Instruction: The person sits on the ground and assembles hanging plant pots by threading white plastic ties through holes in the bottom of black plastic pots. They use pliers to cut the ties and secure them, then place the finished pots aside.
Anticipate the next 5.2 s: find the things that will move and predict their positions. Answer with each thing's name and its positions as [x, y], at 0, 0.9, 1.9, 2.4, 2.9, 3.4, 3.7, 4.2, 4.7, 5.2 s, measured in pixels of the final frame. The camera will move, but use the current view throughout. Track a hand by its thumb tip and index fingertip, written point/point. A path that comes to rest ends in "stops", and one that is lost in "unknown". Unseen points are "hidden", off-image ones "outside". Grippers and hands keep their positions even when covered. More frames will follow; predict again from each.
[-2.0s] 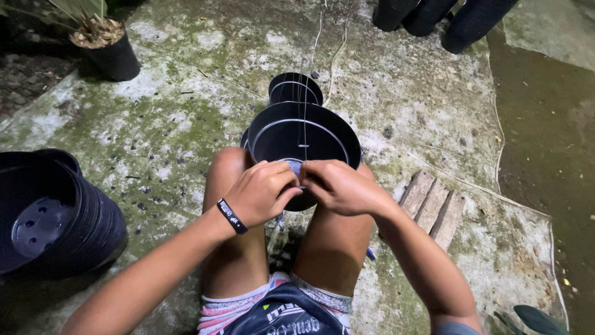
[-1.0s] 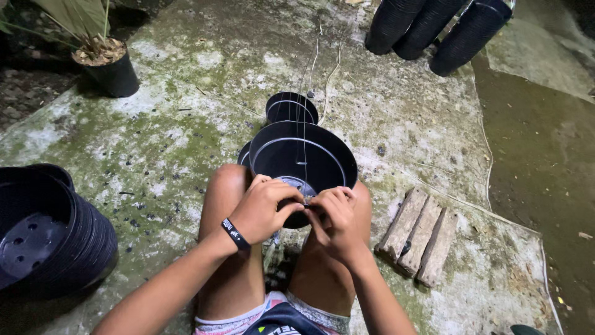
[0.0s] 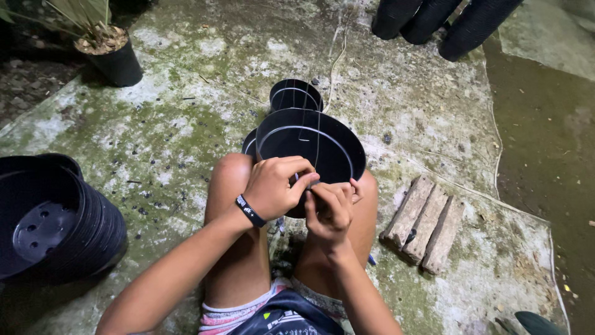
black plastic plant pot: [310, 153] [313, 151] [313, 157] [307, 158] [308, 160] [312, 159] [310, 162] [308, 163] [311, 164] [314, 164]
thin wire pot hanger: [320, 107] [334, 118] [387, 111] [365, 106] [399, 123] [435, 132] [405, 114] [399, 116] [403, 119] [393, 114]
left hand: [315, 176]/[310, 178] [323, 194]/[320, 187] [303, 227]/[295, 211] [296, 234]/[295, 228] [304, 230]/[301, 225] [317, 227]/[308, 226] [314, 223]/[308, 219] [304, 224]/[314, 216] [310, 224]/[312, 211] [285, 201]/[281, 179]
right hand: [308, 192]/[313, 188] [326, 206]/[317, 198] [325, 226]/[323, 222] [323, 233]/[307, 230] [322, 233]/[321, 226] [323, 223]/[341, 226] [326, 219]/[331, 215] [329, 211]/[326, 211] [327, 215]/[327, 213] [325, 226]/[321, 216]

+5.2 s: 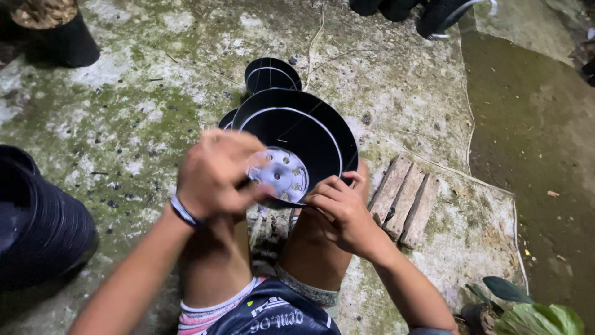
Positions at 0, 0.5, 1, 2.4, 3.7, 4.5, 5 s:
black plastic plant pot: [297, 147] [269, 147] [263, 155] [277, 198] [278, 229] [274, 231] [273, 230]
thin wire pot hanger: [377, 93] hidden hidden [287, 132] [279, 235] [256, 243] [258, 245]
blue-handled pliers: hidden hidden hidden [367, 218] [340, 227] stops
left hand: [267, 187]/[262, 165] [229, 126]/[242, 101] [218, 143]/[224, 116] [304, 159]/[311, 135] [320, 193]/[320, 184] [313, 199]/[318, 190] [313, 201]/[317, 190]
right hand: [310, 211]/[306, 201] [372, 167]/[374, 150] [331, 252]/[342, 235] [383, 230]/[355, 223] [349, 240]/[333, 231] [359, 238]/[334, 239] [359, 236]/[340, 243]

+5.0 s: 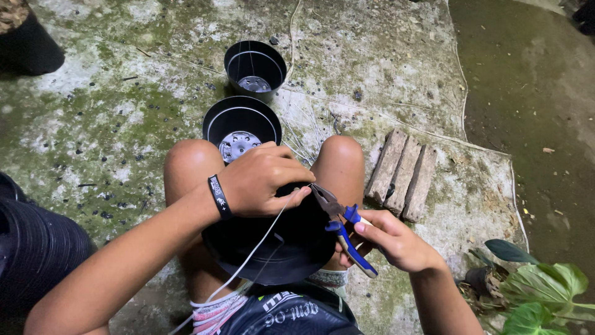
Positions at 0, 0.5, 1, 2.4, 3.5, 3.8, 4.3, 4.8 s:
black plastic plant pot: [267, 231] [269, 229] [274, 225] [282, 243] [279, 235] [282, 232] [259, 227] [248, 218]
thin wire pot hanger: [253, 249] [276, 238] [258, 236] [243, 258] [251, 268] [264, 259] [265, 252] [268, 252]
blue-handled pliers: [340, 218] [332, 216] [320, 211] [284, 213] [266, 203] [268, 202] [289, 216] [298, 217]
left hand: [305, 196]/[308, 183] [307, 187]/[315, 176] [296, 173]/[313, 165] [278, 201]/[276, 178] [269, 191]/[265, 177] [264, 195]/[266, 175] [256, 182]/[267, 171] [255, 177]/[272, 168]
right hand: [357, 224]/[338, 232] [344, 231]/[325, 230] [319, 226]/[316, 218] [279, 227]/[283, 209] [252, 207]/[255, 207] [253, 206]/[255, 209] [291, 234]/[277, 221] [300, 237]/[283, 227]

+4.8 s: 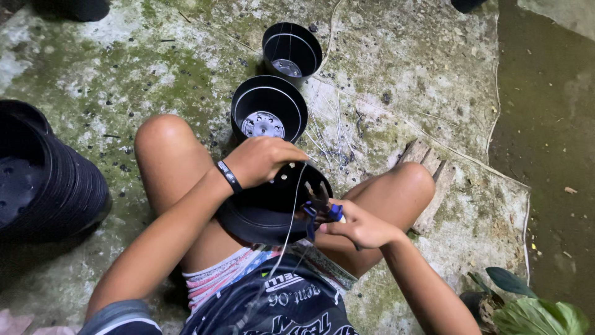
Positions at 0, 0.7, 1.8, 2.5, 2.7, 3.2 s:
black plastic plant pot: [273, 201] [275, 222] [280, 227] [280, 225] [296, 227] [305, 236]
thin wire pot hanger: [286, 237] [242, 189] [288, 247] [308, 250] [302, 245] [306, 259]
blue-handled pliers: [321, 209] [350, 172] [371, 201] [342, 223] [337, 210] [327, 213]
left hand: [288, 164]/[306, 158] [306, 168]/[315, 163] [295, 175]/[313, 172] [291, 168]/[312, 163] [283, 179]/[321, 163] [293, 190]/[320, 173]
right hand: [320, 229]/[304, 217] [327, 185]/[332, 177] [358, 204]/[364, 201] [337, 229]/[328, 226] [331, 216]/[324, 212] [317, 221]/[320, 222]

